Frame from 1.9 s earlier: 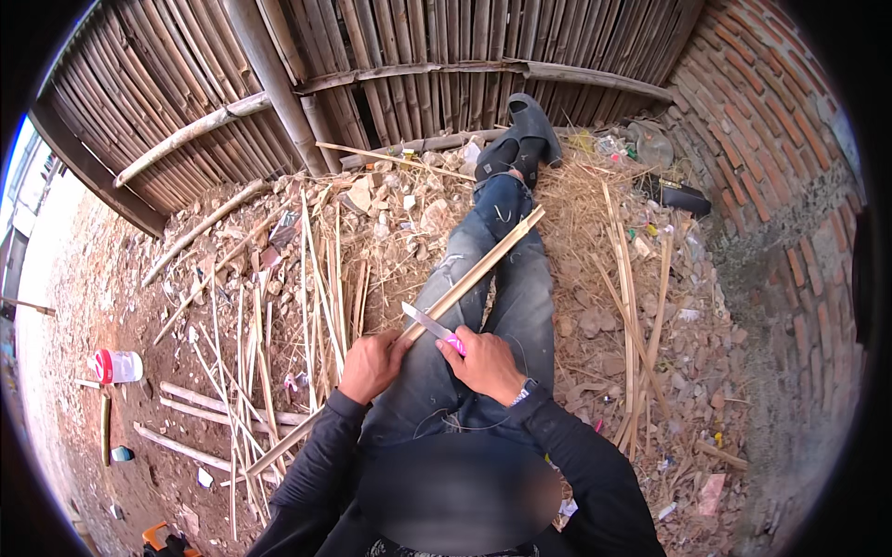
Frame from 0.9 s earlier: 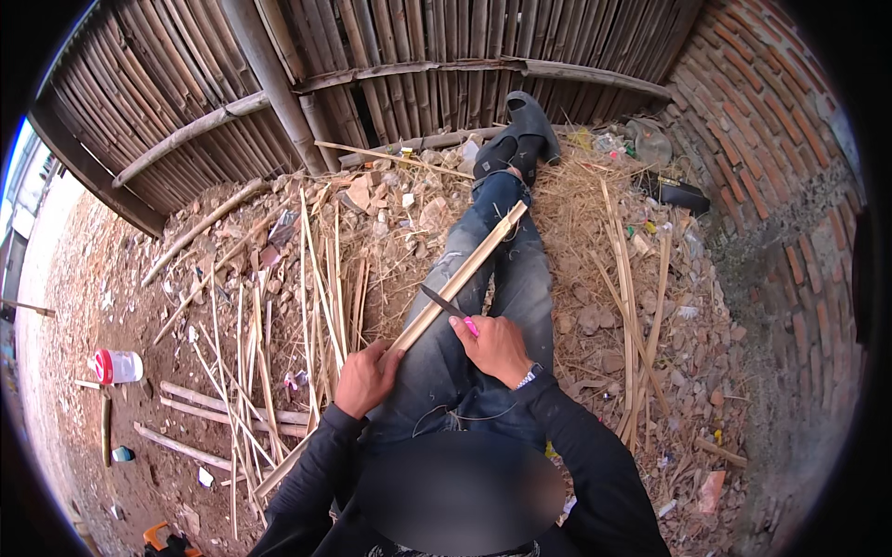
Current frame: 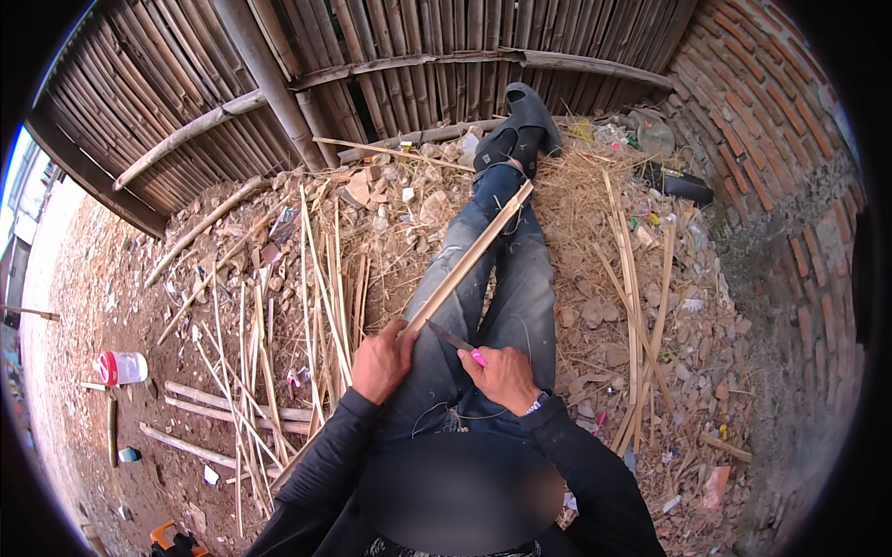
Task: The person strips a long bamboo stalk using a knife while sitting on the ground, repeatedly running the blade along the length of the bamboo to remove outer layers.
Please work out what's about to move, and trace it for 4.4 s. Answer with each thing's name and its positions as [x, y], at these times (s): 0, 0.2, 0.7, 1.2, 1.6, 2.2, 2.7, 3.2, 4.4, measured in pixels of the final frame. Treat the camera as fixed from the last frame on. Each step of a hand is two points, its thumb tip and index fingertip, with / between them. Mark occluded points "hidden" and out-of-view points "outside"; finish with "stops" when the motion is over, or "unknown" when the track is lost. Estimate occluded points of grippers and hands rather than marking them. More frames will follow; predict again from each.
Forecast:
long split bamboo strip: [425, 311] [425, 311] [417, 325] [389, 358] [365, 378] [347, 387] [358, 376] [364, 377] [368, 374]
knife with pink handle: [463, 345] [462, 345] [458, 349] [465, 344] [472, 335] [488, 300] [449, 315] [589, 271] [487, 325]
left hand: [412, 334]/[403, 329] [415, 333]/[405, 328] [404, 351]/[395, 344] [371, 386]/[364, 380] [336, 420]/[326, 409] [309, 431]/[306, 424] [318, 417]/[315, 404] [328, 417]/[327, 407] [333, 413]/[328, 403]
right hand: [463, 352]/[484, 367] [462, 353]/[483, 367] [458, 356]/[478, 366] [462, 348]/[479, 360] [468, 340]/[483, 355] [468, 314]/[481, 307] [439, 330]/[450, 312] [563, 261]/[569, 265] [485, 332]/[500, 343]

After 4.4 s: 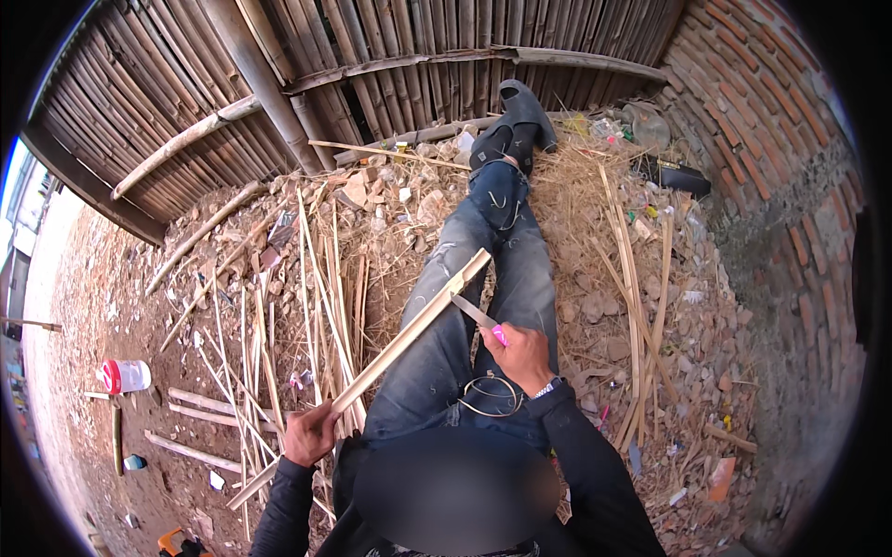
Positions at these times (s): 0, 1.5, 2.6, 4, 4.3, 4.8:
long split bamboo strip: [369, 375] [412, 347] [446, 304] [430, 200] [436, 209] [451, 236]
knife with pink handle: [486, 322] [544, 256] [446, 342] [530, 206] [487, 193] [475, 200]
left hand: [335, 414]/[331, 404] [324, 427]/[313, 431] [394, 369]/[378, 373] [375, 273]/[372, 272] [386, 273]/[384, 274] [406, 293]/[398, 285]
right hand: [484, 329]/[500, 340] [525, 252]/[535, 272] [455, 345]/[468, 363] [528, 215]/[526, 234] [492, 204]/[490, 228] [479, 205]/[486, 229]

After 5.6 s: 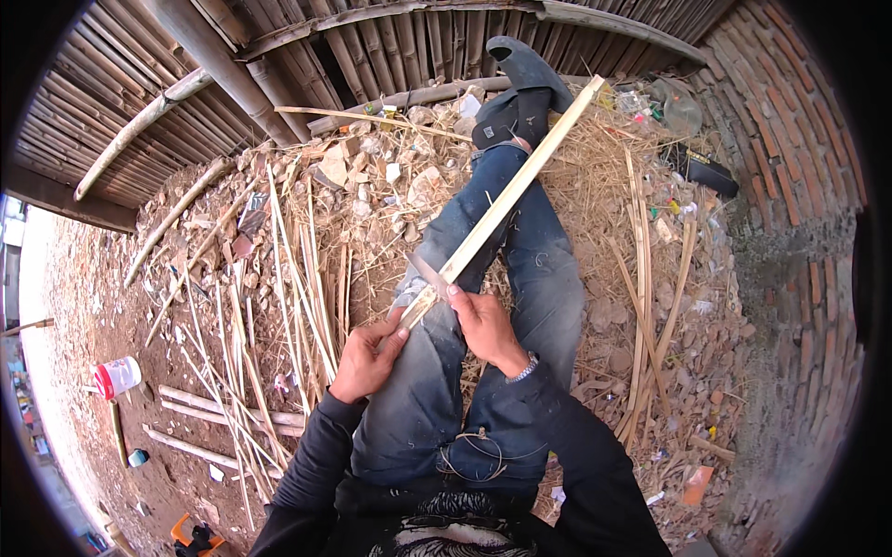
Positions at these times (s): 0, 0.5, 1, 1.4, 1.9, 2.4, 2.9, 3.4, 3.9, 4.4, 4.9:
long split bamboo strip: [463, 256] [462, 243] [457, 253] [460, 261] [461, 255] [462, 262] [435, 281] [448, 272] [442, 275] [429, 296] [445, 283]
knife with pink handle: [439, 283] [444, 268] [470, 259] [496, 228] [481, 232] [496, 225] [541, 179] [428, 296] [517, 210] [512, 212] [431, 311]
left hand: [405, 333]/[402, 317] [405, 333]/[399, 309] [406, 330]/[398, 309] [404, 339]/[392, 323] [400, 333]/[393, 321] [392, 339]/[387, 327] [327, 379]/[326, 375] [361, 359]/[359, 348] [346, 376]/[339, 365] [321, 376]/[314, 398] [363, 356]/[356, 387]
right hand: [446, 291]/[455, 319] [430, 293]/[451, 294] [458, 285]/[471, 289] [502, 231]/[509, 252] [489, 235]/[495, 254] [503, 232]/[505, 255] [548, 185]/[547, 205] [438, 304]/[451, 321] [521, 218]/[522, 237] [520, 218]/[516, 233] [444, 310]/[456, 328]

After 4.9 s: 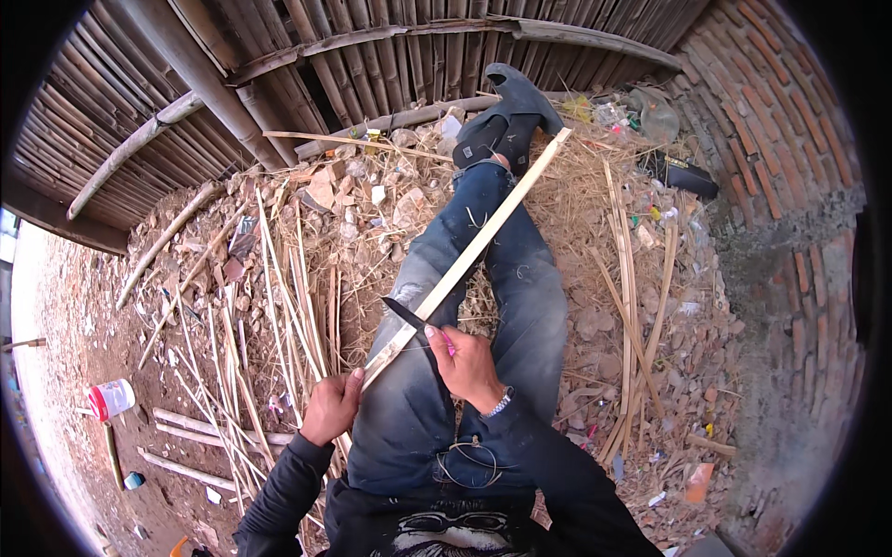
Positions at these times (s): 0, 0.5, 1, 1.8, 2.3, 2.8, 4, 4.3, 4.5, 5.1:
long split bamboo strip: [433, 299] [404, 323] [429, 298] [408, 319] [435, 289] [408, 322] [432, 293] [434, 294] stops
knife with pink handle: [421, 326] [520, 211] [434, 311] [510, 212] [416, 347] [514, 210] [441, 303] [509, 206] [459, 269] [457, 309]
left hand: [356, 371]/[350, 403] [302, 416]/[297, 444] [347, 382]/[338, 418] [309, 413]/[303, 445] [367, 365]/[360, 400] [305, 419]/[300, 450] [360, 371]/[355, 406] [359, 375]/[356, 412] [375, 365]/[371, 406] [384, 370]/[379, 388]
right hand: [433, 325]/[445, 342] [526, 217]/[522, 235] [447, 320]/[459, 339] [512, 221]/[515, 242] [432, 352]/[441, 367] [520, 219]/[523, 239] [452, 306]/[464, 326] [515, 217]/[516, 237] [468, 274]/[475, 295] [447, 324]/[455, 343]

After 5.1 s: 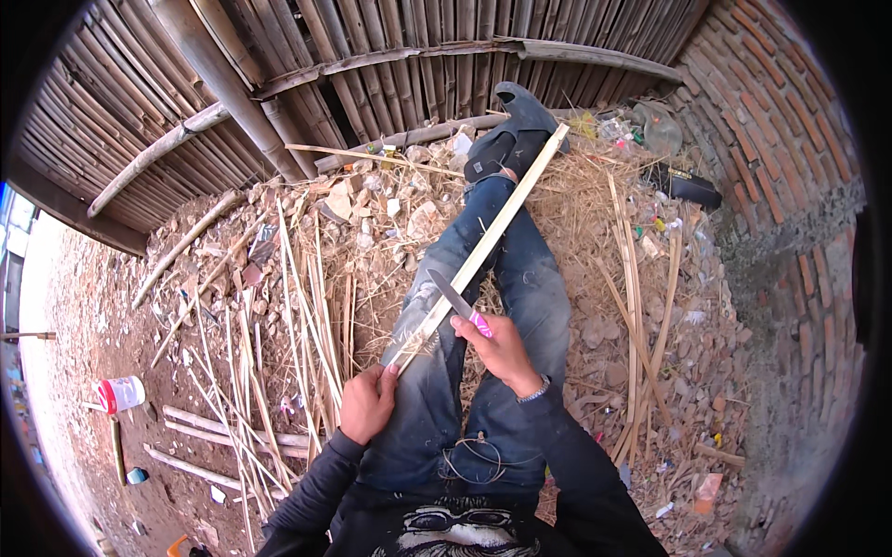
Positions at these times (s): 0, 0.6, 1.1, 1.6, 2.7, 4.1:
long split bamboo strip: [449, 297] [450, 292] [449, 296] [460, 291] [459, 279] [344, 213]
knife with pink handle: [464, 309] [424, 358] [580, 282] [493, 302] [517, 285] hidden
left hand: [395, 367]/[389, 386] [397, 358]/[392, 373] [396, 359]/[390, 373] [406, 359]/[401, 366] [404, 360]/[410, 374] [672, 287]/[759, 170]
right hand: [454, 322]/[462, 342] [424, 381]/[435, 380] [563, 306]/[557, 314] [488, 315]/[498, 316] [486, 308]/[495, 297] [478, 347]/[488, 349]

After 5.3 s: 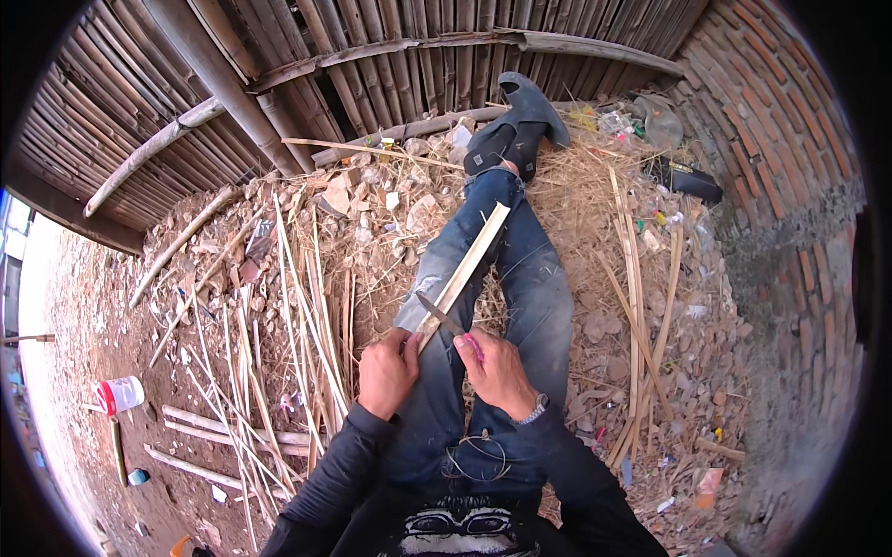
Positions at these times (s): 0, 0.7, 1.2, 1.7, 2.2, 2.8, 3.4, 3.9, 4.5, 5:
knife with pink handle: [456, 330] [425, 358] [514, 306] [444, 321] [421, 342] [496, 270] [476, 286] [542, 232] [463, 304] [459, 312]
left hand: [417, 335]/[408, 343] [412, 334]/[413, 353] [409, 329]/[416, 350] [411, 330]/[414, 352] [406, 338]/[411, 355] [412, 344]/[413, 365] [409, 361]/[408, 371] [407, 366]/[404, 374] [405, 363]/[401, 371] [400, 356]/[395, 364]
right hand: [455, 341]/[469, 347] [432, 369]/[450, 351] [513, 321]/[518, 325] [444, 331]/[465, 336] [427, 343]/[454, 339] [491, 282]/[509, 293] [470, 305]/[492, 311] [528, 244]/[540, 264] [473, 311]/[491, 318] [458, 323]/[479, 328]

